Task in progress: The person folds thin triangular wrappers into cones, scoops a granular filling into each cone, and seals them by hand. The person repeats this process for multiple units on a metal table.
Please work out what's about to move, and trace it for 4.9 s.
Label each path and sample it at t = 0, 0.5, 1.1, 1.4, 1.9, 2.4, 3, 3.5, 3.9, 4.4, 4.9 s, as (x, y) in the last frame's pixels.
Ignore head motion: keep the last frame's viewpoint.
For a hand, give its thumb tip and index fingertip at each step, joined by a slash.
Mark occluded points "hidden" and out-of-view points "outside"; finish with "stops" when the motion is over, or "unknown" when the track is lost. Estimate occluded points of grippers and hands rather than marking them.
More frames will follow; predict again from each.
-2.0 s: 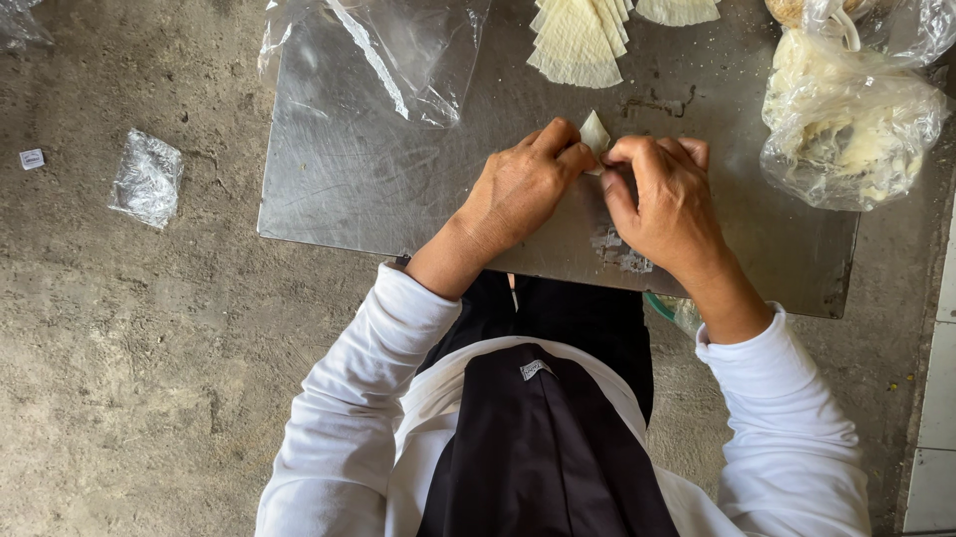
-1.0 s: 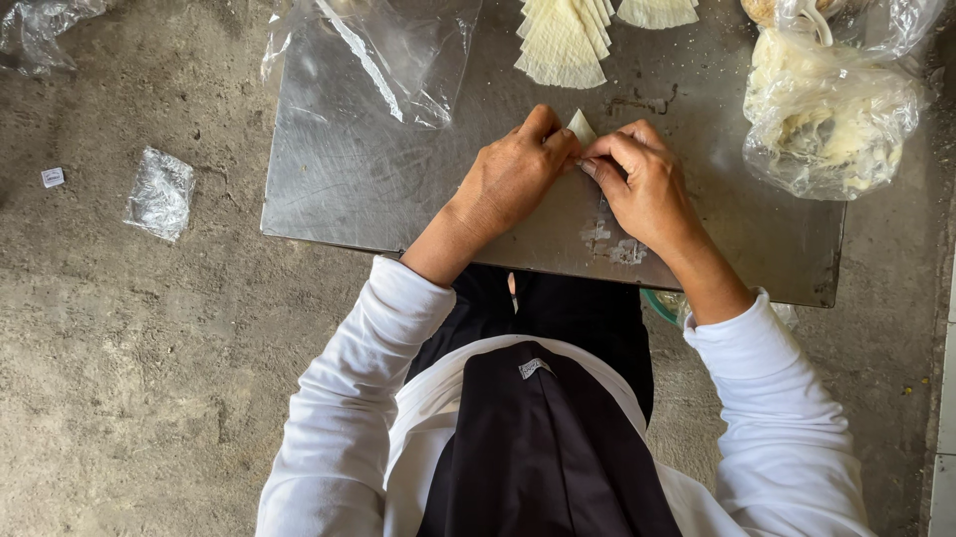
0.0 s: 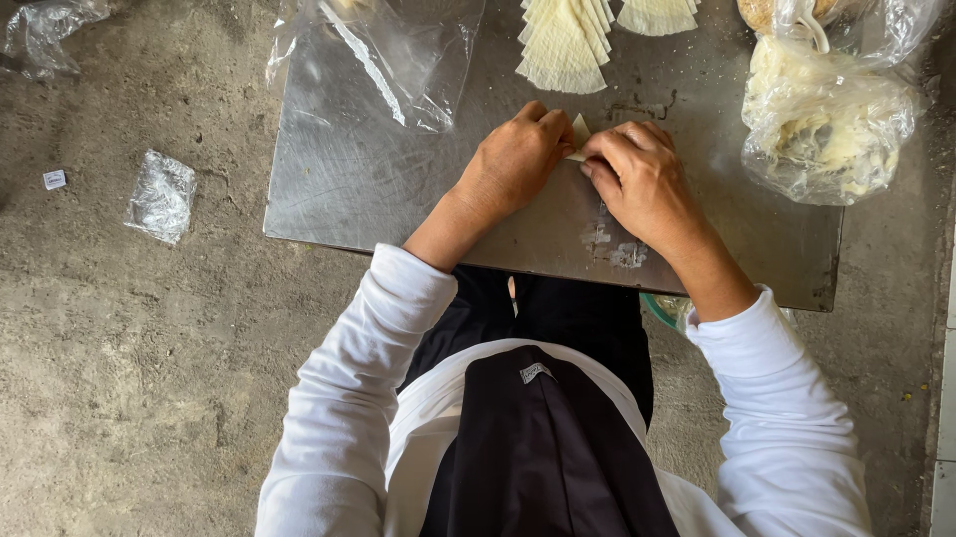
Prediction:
thin triangular pastry wrapper: (578, 137) (578, 135) (575, 133) (582, 131) (579, 116) (593, 124) (805, 191) (794, 330) hidden hidden hidden
left hand: (568, 144)/(557, 136) (570, 141)/(562, 131) (558, 136)/(558, 125) (549, 139)/(563, 128) (546, 134)/(565, 113) (571, 130)/(573, 109) (567, 77)/(559, 52) (547, 85)/(527, 74) (549, 82)/(536, 69) (534, 90)/(521, 80) (536, 85)/(523, 72)
right hand: (589, 161)/(594, 151) (584, 158)/(589, 140) (591, 147)/(592, 138) (601, 143)/(590, 115) (608, 141)/(585, 94) (589, 132)/(597, 109) (793, 195)/(821, 182) (787, 318)/(799, 313) (805, 306)/(809, 301) (746, 328)/(738, 330) (683, 279)/(676, 283)

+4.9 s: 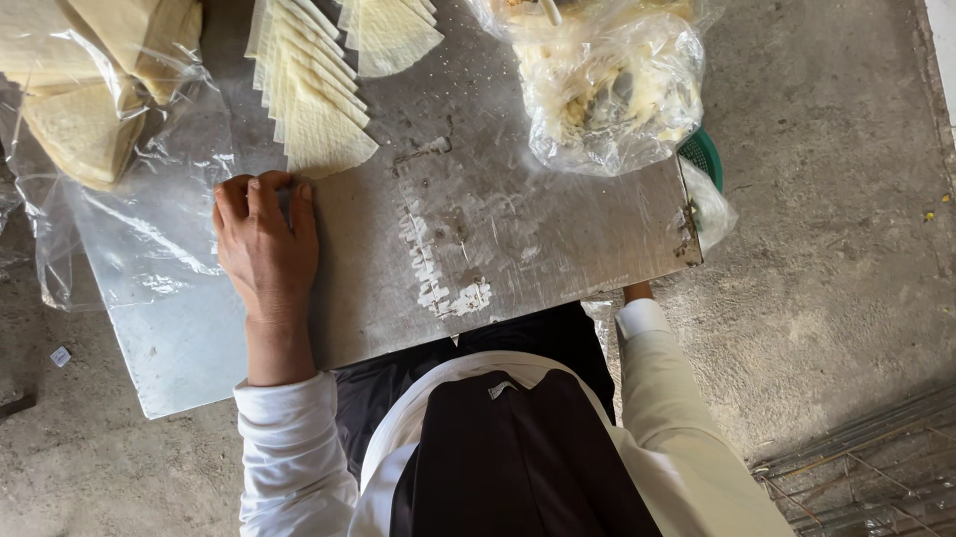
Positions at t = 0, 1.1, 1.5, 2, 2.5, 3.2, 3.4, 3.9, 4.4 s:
thin triangular pastry wrapper: (326, 142) (326, 142) (334, 135) (395, 102) (363, 172) (388, 188) stops
small white plastic spoon: (551, 10) (551, 10) (551, 10) (551, 10) (551, 10) outside outside outside outside
left hand: (304, 185)/(283, 181) (313, 180)/(294, 176) (297, 178)/(285, 171) (299, 177)/(292, 168) (301, 184)/(304, 172) (339, 222)/(321, 200) (341, 223)/(321, 198) stops

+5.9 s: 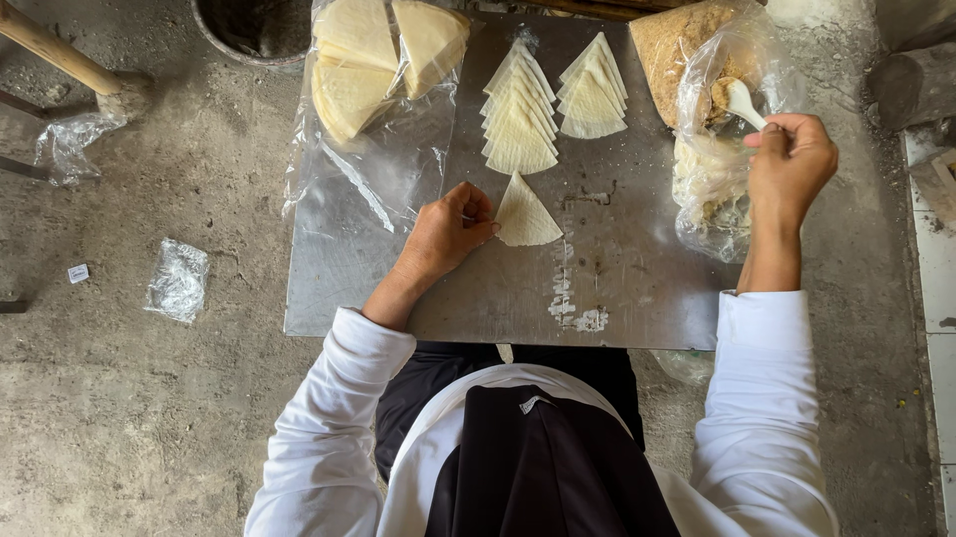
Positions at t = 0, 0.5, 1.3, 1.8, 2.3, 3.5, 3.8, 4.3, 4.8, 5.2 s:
thin triangular pastry wrapper: (524, 216) (519, 217) (518, 220) (517, 223) (513, 225) (511, 232) (514, 229) (511, 228) (511, 219) (512, 215)
small white plastic spoon: (745, 107) (766, 138) (536, 220) (530, 228) (528, 229) (702, 147) stops
left hand: (495, 227)/(483, 211) (490, 228)/(480, 210) (486, 224)/(478, 208) (482, 215)/(480, 210) (481, 217)/(477, 213) (488, 240)/(486, 222) (496, 240)/(493, 221) (499, 242)/(498, 225) (504, 244)/(500, 229) (505, 260)/(508, 236)
right hand: (774, 127)/(767, 119) (801, 177)/(798, 165) (576, 232)/(573, 223) (564, 243)/(561, 237) (566, 241)/(565, 238) (548, 258)/(539, 245) (546, 250)/(538, 241) (534, 241)/(529, 232) (522, 250)/(520, 238) (523, 265)/(515, 240)

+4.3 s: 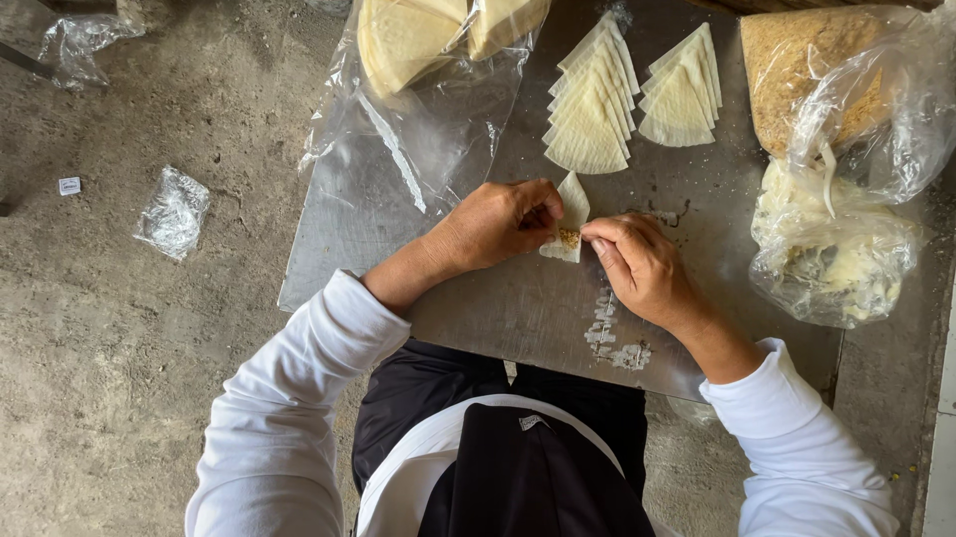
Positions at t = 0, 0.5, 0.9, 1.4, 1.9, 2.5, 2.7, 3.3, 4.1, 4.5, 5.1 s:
thin triangular pastry wrapper: (568, 221) (568, 210) (572, 205) (571, 203) (571, 212) (574, 213) (575, 212) (575, 206) (574, 207) (572, 206) (573, 199)
left hand: (549, 234)/(553, 214) (554, 238)/(554, 220) (552, 258)/(562, 230) (562, 247)/(564, 227) (555, 244)/(559, 231) (555, 230)/(554, 220) (557, 239)/(558, 229) (557, 229)/(552, 219) (555, 222)/(549, 208) (558, 212)/(550, 203) (561, 209)/(560, 193)
right hand: (592, 242)/(590, 231) (572, 248)/(574, 235) (570, 267)/(569, 237) (570, 258)/(570, 236) (575, 245)/(574, 234) (572, 247)/(573, 236) (568, 256)/(574, 242) (566, 243)/(575, 236) (571, 240)/(580, 220) (573, 229)/(580, 214) (580, 219)/(584, 210)

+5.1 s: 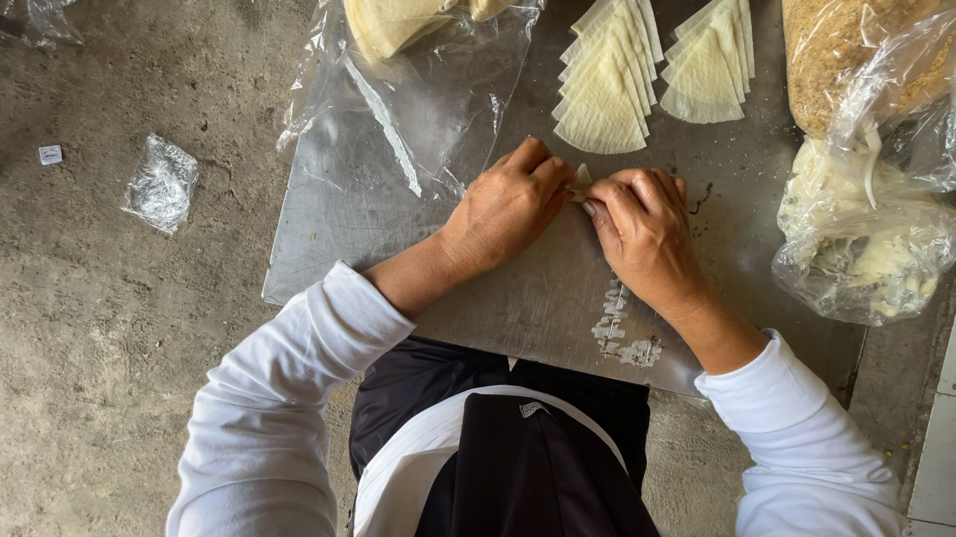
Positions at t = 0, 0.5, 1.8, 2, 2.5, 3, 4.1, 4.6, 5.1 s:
thin triangular pastry wrapper: (580, 183) (579, 192) outside (850, 413) hidden hidden hidden hidden hidden
thin triangular pastry wrapper: (600, 125) (600, 125) (600, 125) (600, 125) (600, 125) (600, 125) (624, 142) (596, 193) (599, 193)
small white plastic spoon: (871, 158) (871, 158) (871, 158) (871, 158) (871, 158) (871, 158) (871, 158) (871, 158) (873, 131)
left hand: (565, 195)/(565, 177) (558, 198)/(561, 182) (552, 174)/(545, 152) (549, 163)/(539, 139) (549, 157)/(543, 130) (555, 132)/(544, 118) (564, 145)/(565, 135) (565, 184)/(559, 162) (561, 189)/(556, 167)
right hand: (587, 206)/(591, 196) (585, 209)/(591, 197) (939, 422)/(947, 423) (830, 412)/(841, 411) (797, 384)/(800, 381) (914, 295)/(932, 286) (616, 163)/(618, 153) (704, 163)/(705, 150) (847, 169)/(878, 137)

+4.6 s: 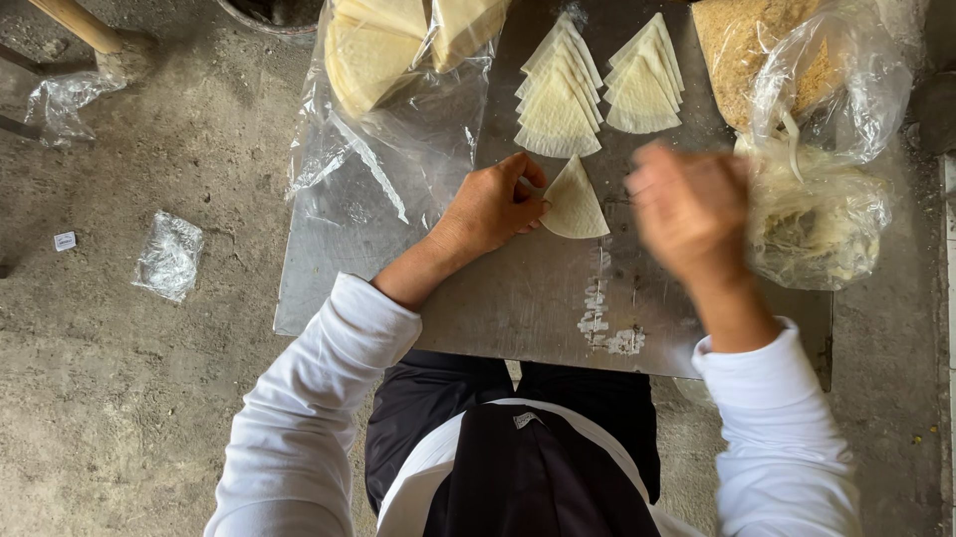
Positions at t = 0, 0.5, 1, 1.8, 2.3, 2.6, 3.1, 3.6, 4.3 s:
small white plastic spoon: (790, 137) (792, 134) (824, 100) (801, 112) (855, 112) (853, 145) (591, 218) (587, 225) (860, 115)
right hand: (658, 172)/(657, 161) (780, 167)/(797, 139) (853, 138)/(848, 118) (833, 135)/(824, 131) (900, 141)/(888, 126) (899, 183)/(887, 171) (636, 233)/(628, 222) (625, 255)/(619, 238) (881, 174)/(878, 155)

